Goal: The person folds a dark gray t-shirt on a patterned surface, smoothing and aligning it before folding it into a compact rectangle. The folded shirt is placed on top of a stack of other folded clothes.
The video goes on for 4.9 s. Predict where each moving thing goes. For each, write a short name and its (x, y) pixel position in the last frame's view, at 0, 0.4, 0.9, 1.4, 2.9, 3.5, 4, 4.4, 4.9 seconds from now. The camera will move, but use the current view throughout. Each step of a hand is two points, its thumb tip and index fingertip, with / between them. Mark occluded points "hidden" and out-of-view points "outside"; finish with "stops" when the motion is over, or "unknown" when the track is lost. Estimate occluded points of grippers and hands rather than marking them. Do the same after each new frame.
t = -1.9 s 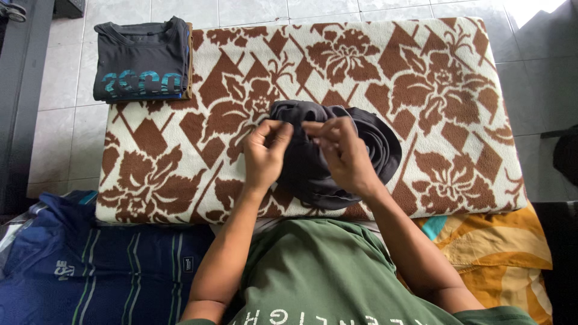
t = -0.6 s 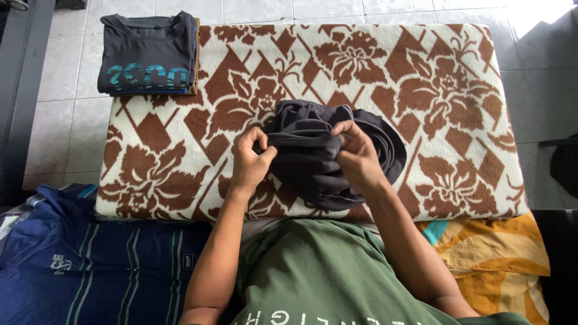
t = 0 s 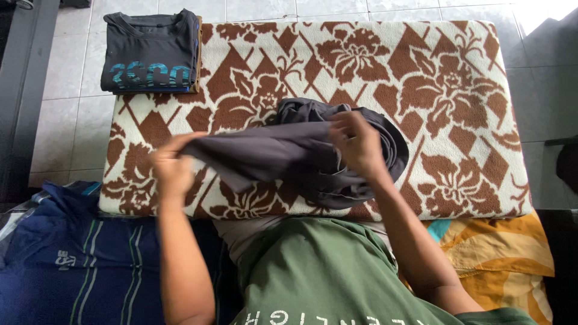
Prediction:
dark gray t-shirt: (312, 155) (301, 153) (289, 151) (312, 156) (305, 145) (300, 144) (309, 151) (318, 156) (312, 148)
left hand: (195, 144)/(201, 137) (180, 161)/(166, 138) (354, 160)/(335, 152) (309, 110)/(315, 109) (288, 158)/(299, 129) (272, 118)/(271, 108) (271, 119)/(257, 93) (312, 142)/(310, 138) (317, 174)/(312, 119)
right hand: (332, 132)/(333, 120) (339, 143)/(353, 120) (354, 111)/(354, 111) (374, 143)/(378, 138) (313, 127)/(287, 137) (343, 144)/(338, 134) (361, 139)/(382, 124) (356, 154)/(356, 144) (332, 168)/(336, 111)

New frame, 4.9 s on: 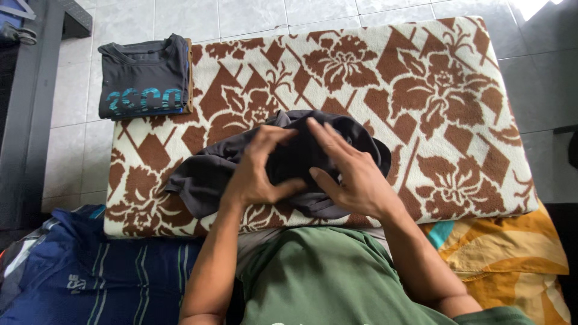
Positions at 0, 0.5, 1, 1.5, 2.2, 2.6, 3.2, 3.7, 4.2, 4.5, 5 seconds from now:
dark gray t-shirt: (296, 158) (290, 157) (270, 159) (292, 152) (329, 160) (330, 166) (334, 166) (333, 166) (335, 163) (338, 157) (348, 177)
left hand: (304, 183)/(293, 130) (277, 188)/(272, 152) (170, 161)/(188, 159) (306, 183)/(310, 162) (272, 161)/(260, 142) (301, 143)/(296, 145) (309, 182)/(295, 168) (282, 134)/(273, 139) (302, 176)/(285, 146) (339, 181)/(333, 173) (332, 129)/(333, 122)
right hand: (317, 176)/(315, 120) (308, 212)/(275, 185) (307, 168)/(297, 147) (306, 180)/(305, 141) (452, 130)/(434, 131) (414, 140)/(418, 142) (372, 164)/(380, 149) (373, 179)/(373, 166) (402, 122)/(398, 118) (368, 143)/(353, 149) (390, 176)/(379, 157)

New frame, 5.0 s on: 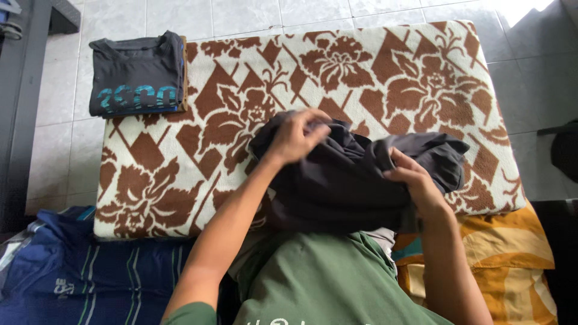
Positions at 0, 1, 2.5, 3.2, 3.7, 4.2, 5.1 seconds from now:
dark gray t-shirt: (343, 176) (304, 77) (329, 155) (310, 152) (318, 153) (332, 166) (330, 174)
left hand: (327, 128)/(327, 121) (141, 58)/(135, 30) (215, 218)/(214, 207) (235, 117)/(224, 117) (185, 129)/(179, 132) (233, 152)/(221, 156) (216, 179)/(209, 168)
right hand: (385, 174)/(374, 156) (439, 68)/(478, 22) (433, 231)/(443, 237) (336, 68)/(345, 59) (414, 85)/(420, 75) (414, 106)/(412, 107) (448, 165)/(433, 175)

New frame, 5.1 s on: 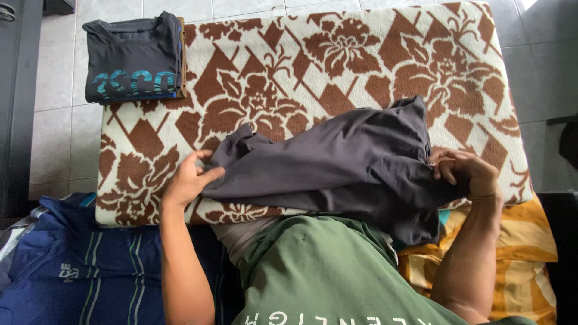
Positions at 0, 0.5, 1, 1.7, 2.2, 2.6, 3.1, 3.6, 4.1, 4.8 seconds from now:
dark gray t-shirt: (334, 167) (329, 166) (338, 165) (326, 163) (327, 164) (330, 173) (330, 171) (333, 175) (335, 176) (352, 166)
left hand: (218, 171)/(211, 160) (187, 145)/(194, 146) (251, 141)/(244, 129) (178, 111)/(178, 96) (174, 145)/(175, 129) (219, 164)/(219, 166) (227, 154)/(217, 158) (321, 171)/(315, 160) (269, 135)/(264, 134) (266, 166)/(261, 144)
right hand: (456, 159)/(440, 169) (374, 187)/(378, 167) (400, 132)/(401, 128) (412, 124)/(408, 129) (396, 147)/(394, 143) (375, 198)/(381, 187) (389, 156)/(386, 161) (382, 133)/(375, 142) (378, 167)/(375, 155) (454, 109)/(443, 103)

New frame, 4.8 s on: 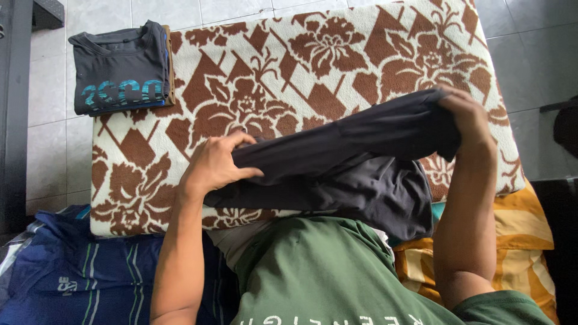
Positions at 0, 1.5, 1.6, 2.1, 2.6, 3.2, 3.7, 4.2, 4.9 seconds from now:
dark gray t-shirt: (343, 162) (322, 113) (322, 111) (323, 111) (321, 113) (323, 95) (327, 91) (333, 94) (327, 108)
left hand: (257, 168)/(251, 146) (231, 141)/(205, 137) (233, 151)/(209, 146) (186, 135)/(184, 139) (233, 173)/(213, 173) (190, 128)/(185, 126) (204, 115)/(198, 104) (247, 139)/(230, 134) (153, 132)/(161, 144)
right hand: (441, 100)/(430, 95) (408, 102)/(417, 126) (400, 148)/(414, 164) (465, 154)/(458, 152) (418, 182)/(430, 182) (479, 128)/(477, 120) (482, 126)/(471, 117) (444, 124)/(460, 115) (515, 132)/(495, 121)

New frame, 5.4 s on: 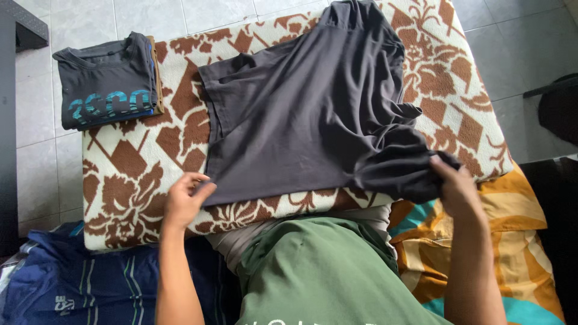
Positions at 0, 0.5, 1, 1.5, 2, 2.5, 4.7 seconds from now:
dark gray t-shirt: (312, 117) (308, 122) (309, 129) (314, 123) (299, 99) (310, 99) (300, 101)
left hand: (215, 187)/(208, 179) (205, 192)/(202, 189) (210, 207)/(209, 212) (214, 68)/(208, 81) (163, 48)/(168, 46) (229, 73)/(220, 67) (175, 39)/(172, 31)
right hand: (441, 154)/(432, 156) (441, 193)/(437, 198) (455, 207)/(455, 210) (398, 34)/(403, 32) outside outside outside

